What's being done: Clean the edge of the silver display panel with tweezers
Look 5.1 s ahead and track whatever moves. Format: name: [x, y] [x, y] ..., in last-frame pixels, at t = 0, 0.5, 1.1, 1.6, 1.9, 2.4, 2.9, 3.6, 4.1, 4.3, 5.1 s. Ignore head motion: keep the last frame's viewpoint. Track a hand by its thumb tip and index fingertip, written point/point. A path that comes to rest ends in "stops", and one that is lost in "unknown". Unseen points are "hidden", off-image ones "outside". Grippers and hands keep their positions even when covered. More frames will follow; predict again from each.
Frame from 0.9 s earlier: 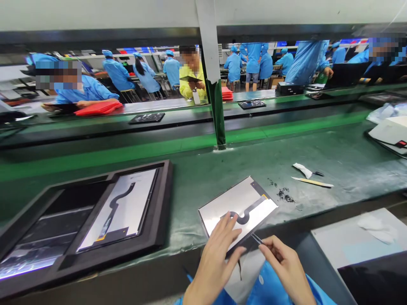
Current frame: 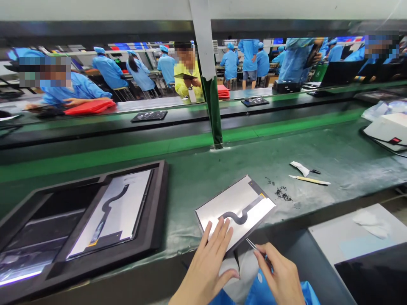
metal tweezers: [256, 248] [263, 244] [262, 245] [259, 243] [263, 242] [262, 243] [260, 242] [260, 245] [259, 244] [261, 244] [258, 242]
left hand: [235, 259]/[236, 229] [225, 252]/[241, 230] [225, 254]/[241, 230] [225, 253]/[241, 229] [226, 253]/[241, 229] [226, 253]/[240, 230] [225, 254]/[241, 230] [227, 252]/[243, 229] [233, 247]/[253, 232] [230, 248]/[251, 230] [232, 249]/[237, 225]
right hand: [255, 252]/[253, 254] [261, 249]/[259, 251] [260, 246]/[258, 252] [257, 239]/[261, 253] [259, 241]/[262, 252] [262, 244]/[259, 251] [256, 239]/[263, 255] [257, 241]/[259, 253] [257, 240]/[263, 253] [256, 242]/[264, 256] [256, 240]/[258, 253]

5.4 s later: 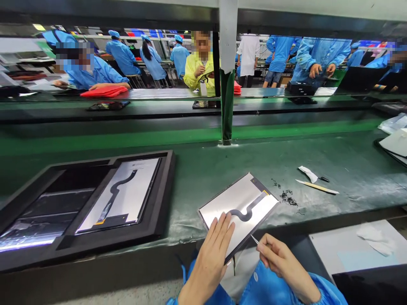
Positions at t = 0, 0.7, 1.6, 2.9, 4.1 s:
metal tweezers: [258, 243] [265, 241] [267, 254] [271, 245] [268, 242]
left hand: [219, 250]/[236, 223] [211, 251]/[234, 224] [245, 232]/[245, 237] [238, 247]/[252, 231] [234, 246]/[250, 231]
right hand: [258, 239]/[261, 252] [265, 234]/[261, 250] [267, 257]/[262, 257] [271, 245]/[267, 246] [267, 239]/[266, 249]

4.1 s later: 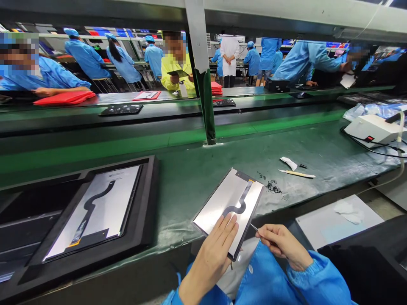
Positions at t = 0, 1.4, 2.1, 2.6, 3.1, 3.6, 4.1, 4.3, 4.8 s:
metal tweezers: [258, 230] [264, 236] [262, 238] [262, 238] [259, 239] [259, 238] [257, 241] stops
left hand: [227, 241]/[240, 223] [255, 228]/[257, 229] [254, 231]/[256, 228] [255, 232]/[256, 229] [254, 232]/[255, 233] [251, 232]/[255, 234] [251, 236]/[254, 233] [250, 235]/[252, 237] [250, 236]/[252, 238]
right hand: [256, 228]/[257, 238] [262, 233]/[269, 248] [261, 232]/[266, 247] [261, 233]/[266, 247] [259, 236]/[267, 246] [258, 238]/[269, 249] [258, 235]/[265, 252] [257, 242]/[266, 252] [256, 242]/[265, 255]

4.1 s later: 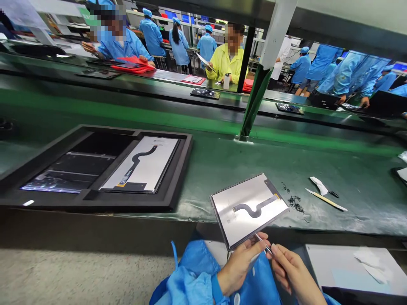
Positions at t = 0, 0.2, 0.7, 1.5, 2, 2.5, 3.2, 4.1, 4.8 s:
left hand: [265, 241]/[265, 239] [264, 239]/[262, 242] [265, 240]/[262, 243] [262, 239]/[261, 244] [260, 240]/[260, 244] [251, 259]/[254, 248] [271, 241]/[273, 239] [272, 240]/[270, 238] [271, 239]/[269, 244]
right hand: [272, 243]/[271, 262] [269, 249]/[272, 263] [267, 248]/[270, 265] [266, 246]/[266, 262] [265, 244]/[261, 262] [266, 242]/[265, 259] [276, 239]/[270, 254] [278, 241]/[273, 257] [273, 245]/[274, 260]

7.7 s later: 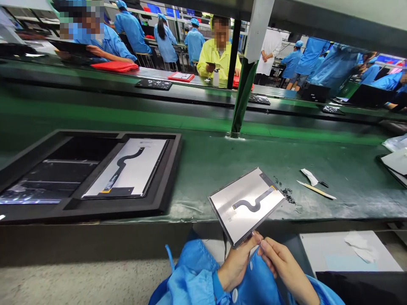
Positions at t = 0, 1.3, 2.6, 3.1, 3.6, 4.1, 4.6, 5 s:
left hand: [259, 234]/[260, 241] [258, 237]/[257, 242] [254, 238]/[254, 243] [232, 241]/[244, 241] [243, 236]/[251, 251] [244, 246]/[254, 227] [244, 249]/[251, 228] unknown
right hand: [262, 240]/[261, 257] [260, 242]/[260, 257] [258, 239]/[254, 257] [254, 243]/[254, 258] [261, 241]/[262, 257] [263, 236]/[262, 253] [266, 235]/[259, 254] [268, 233]/[261, 252]

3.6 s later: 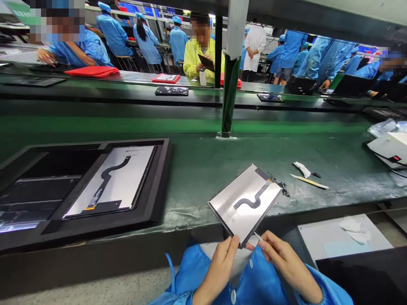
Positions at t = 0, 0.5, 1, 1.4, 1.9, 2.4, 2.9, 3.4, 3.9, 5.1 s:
metal tweezers: [261, 240] [262, 238] [263, 238] [265, 237] [268, 234] [274, 230] [285, 224] [296, 223] [305, 219] [254, 248]
left hand: [241, 237]/[250, 251] [243, 247]/[251, 226] [243, 250]/[248, 228] unknown
right hand: [259, 240]/[262, 255] [261, 234]/[261, 251] [263, 234]/[258, 252] [266, 231]/[261, 251] [270, 229]/[265, 248] [276, 224]/[271, 243] [287, 220]/[279, 236] [297, 217]/[287, 231] [308, 216]/[296, 228] [252, 248]/[255, 257]

